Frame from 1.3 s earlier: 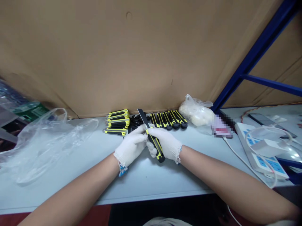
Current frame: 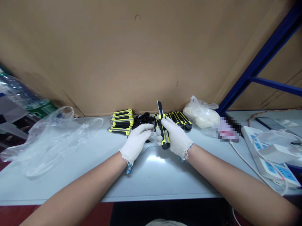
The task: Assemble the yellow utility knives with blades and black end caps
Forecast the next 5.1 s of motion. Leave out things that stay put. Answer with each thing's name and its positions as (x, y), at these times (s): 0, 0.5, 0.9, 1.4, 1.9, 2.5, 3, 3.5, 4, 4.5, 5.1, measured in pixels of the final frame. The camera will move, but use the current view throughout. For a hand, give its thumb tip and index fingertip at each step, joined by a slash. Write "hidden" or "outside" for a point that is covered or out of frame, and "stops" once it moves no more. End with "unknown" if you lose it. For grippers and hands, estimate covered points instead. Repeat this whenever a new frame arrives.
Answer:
yellow and black utility knife with end cap: (163, 129) (163, 125) (160, 129) (159, 131) (160, 127) (153, 128) (151, 130) (155, 131) (154, 133) (156, 136) (156, 139)
left hand: (152, 132)/(154, 127) (151, 131)/(154, 128) (153, 131)/(155, 129) (152, 130)/(154, 128) (149, 129)/(151, 126) (149, 126)/(149, 125) (150, 128)/(152, 126) (153, 129)/(154, 130) (152, 130)/(155, 127) (154, 131)/(155, 130) (154, 133)/(154, 131)
right hand: (160, 118)/(160, 121) (162, 119)/(161, 118) (155, 128)/(156, 123) (155, 136)/(156, 126) (158, 135)/(159, 123) (152, 144)/(149, 129) (149, 136)/(148, 130) (150, 130)/(151, 131) (150, 129)/(150, 130) (155, 123)/(152, 135) (154, 124)/(149, 138)

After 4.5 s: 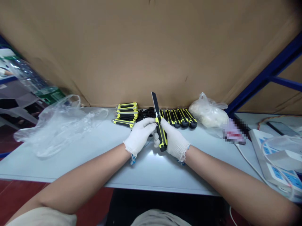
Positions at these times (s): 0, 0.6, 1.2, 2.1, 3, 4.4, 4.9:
yellow and black utility knife with end cap: (160, 131) (160, 134) (159, 134) (160, 133) (160, 136) (151, 121) (154, 124)
left hand: (158, 125)/(160, 125) (158, 127)/(158, 126) (158, 128)/(155, 127) (157, 127)/(158, 124) (159, 126)/(162, 122) (146, 113)/(145, 118) (154, 118)/(150, 124)
right hand: (160, 118)/(155, 129) (159, 119)/(153, 132) (154, 121)/(153, 130) (156, 133)/(155, 129) (159, 140)/(154, 129) (150, 133)/(150, 129) (151, 129)/(152, 127)

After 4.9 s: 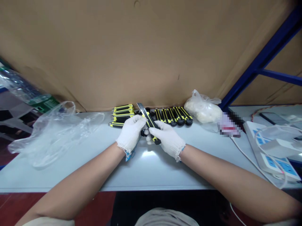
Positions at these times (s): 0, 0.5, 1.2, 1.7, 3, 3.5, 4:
yellow and black utility knife with end cap: (150, 124) (154, 129) (157, 131) (158, 134) (157, 129) (163, 126) hidden
left hand: (148, 118)/(146, 125) (151, 122)/(150, 128) (155, 127)/(155, 128) (156, 132)/(157, 131) (153, 123)/(154, 117) (163, 117)/(161, 120) (173, 104)/(169, 108)
right hand: (147, 129)/(147, 128) (148, 127)/(150, 127) (152, 120)/(153, 128) (153, 118)/(152, 130) (154, 131)/(152, 126) (162, 132)/(158, 121) (190, 99)/(189, 105)

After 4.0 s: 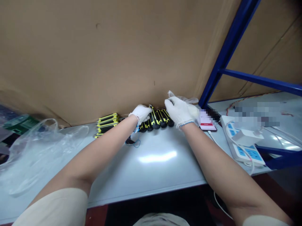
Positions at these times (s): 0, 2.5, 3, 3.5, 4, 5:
yellow and black utility knife body: hidden hidden (104, 136) (103, 138) (102, 140) (115, 137)
black knife blade: hidden hidden (139, 141) (147, 140) (145, 146) (141, 122)
black end cap: hidden (129, 139) (129, 139) (141, 140) (143, 152) hidden
right hand: (166, 102)/(166, 108) (146, 138)/(145, 141) (144, 145)/(149, 147) (150, 139)/(150, 141) (153, 145)/(153, 146) (137, 124)/(142, 123)

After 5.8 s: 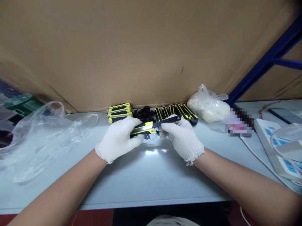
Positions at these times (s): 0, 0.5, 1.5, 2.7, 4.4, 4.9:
yellow and black utility knife body: (138, 130) (140, 131) (143, 117) (130, 130) hidden (135, 135)
black knife blade: (167, 121) (162, 127) hidden (156, 138) hidden (165, 143)
right hand: (162, 126)/(164, 132) (158, 131)/(161, 137) (163, 117)/(158, 119) (156, 131)/(152, 131) (172, 114)/(178, 122) (184, 103)/(189, 116)

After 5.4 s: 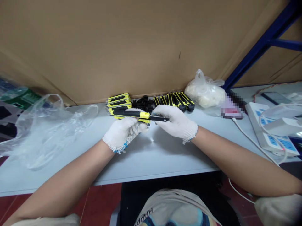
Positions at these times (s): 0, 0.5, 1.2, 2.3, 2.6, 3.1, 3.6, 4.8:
yellow and black utility knife body: (131, 115) (132, 115) (135, 116) (129, 114) (130, 114) (123, 108) (141, 148) (156, 159)
black knife blade: (158, 119) (158, 119) (160, 123) (157, 123) (157, 123) (152, 113) (171, 144) (180, 152)
left hand: (139, 118)/(141, 115) (139, 118)/(136, 117) (144, 118)/(142, 123) (140, 118)/(128, 125) (142, 119)/(129, 125) (132, 113)/(119, 124) (148, 152)/(136, 171) (160, 160)/(154, 179)
right hand: (156, 120)/(154, 121) (163, 121)/(157, 122) (164, 114)/(162, 114) (165, 117)/(164, 117) (167, 110)/(172, 109) (171, 98)/(172, 102) (171, 156)/(177, 156) (187, 150)/(183, 148)

